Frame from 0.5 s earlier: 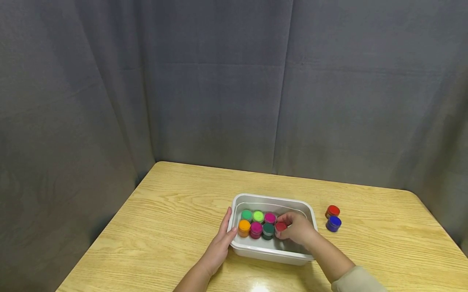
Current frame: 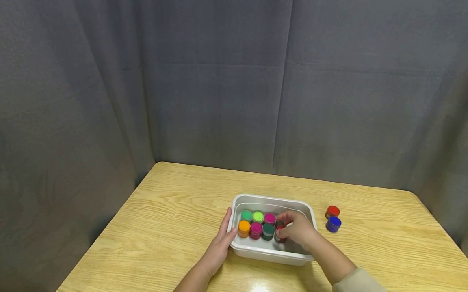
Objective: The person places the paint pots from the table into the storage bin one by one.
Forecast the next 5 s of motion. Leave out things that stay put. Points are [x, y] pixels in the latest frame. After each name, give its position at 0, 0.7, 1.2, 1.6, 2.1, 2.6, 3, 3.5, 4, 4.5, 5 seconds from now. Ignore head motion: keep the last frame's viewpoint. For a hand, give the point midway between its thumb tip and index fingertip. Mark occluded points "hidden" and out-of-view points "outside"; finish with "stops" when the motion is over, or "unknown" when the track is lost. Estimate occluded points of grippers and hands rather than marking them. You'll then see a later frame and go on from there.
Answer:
blue paint pot: [333, 224] [333, 224] [333, 224] [333, 224] [333, 224] [334, 224] [333, 219] [327, 209] [307, 205] [284, 212] [268, 226]
right hand: [275, 222] [303, 201] [324, 204] [328, 208] [327, 214] [327, 215] [326, 209] [321, 200] [302, 198] [280, 205] [264, 219]

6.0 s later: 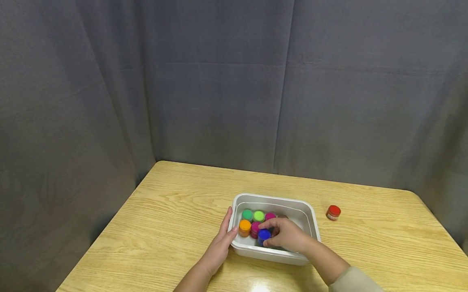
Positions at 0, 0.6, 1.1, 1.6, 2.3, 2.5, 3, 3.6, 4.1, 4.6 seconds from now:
bright red paint pot: [333, 213] [333, 213] [333, 213] [333, 213] [333, 213] [333, 213] [334, 212] [333, 211] [327, 203] [314, 200]
right hand: [260, 231] [261, 231] [277, 214] [307, 197] [328, 200] [328, 202] [328, 204] [327, 203] [321, 196] [307, 193]

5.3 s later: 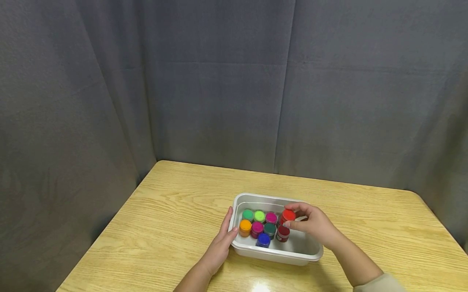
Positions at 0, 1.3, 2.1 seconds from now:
bright red paint pot: [288, 218] [276, 237] [278, 242]
right hand: [282, 212] [272, 232] [271, 232]

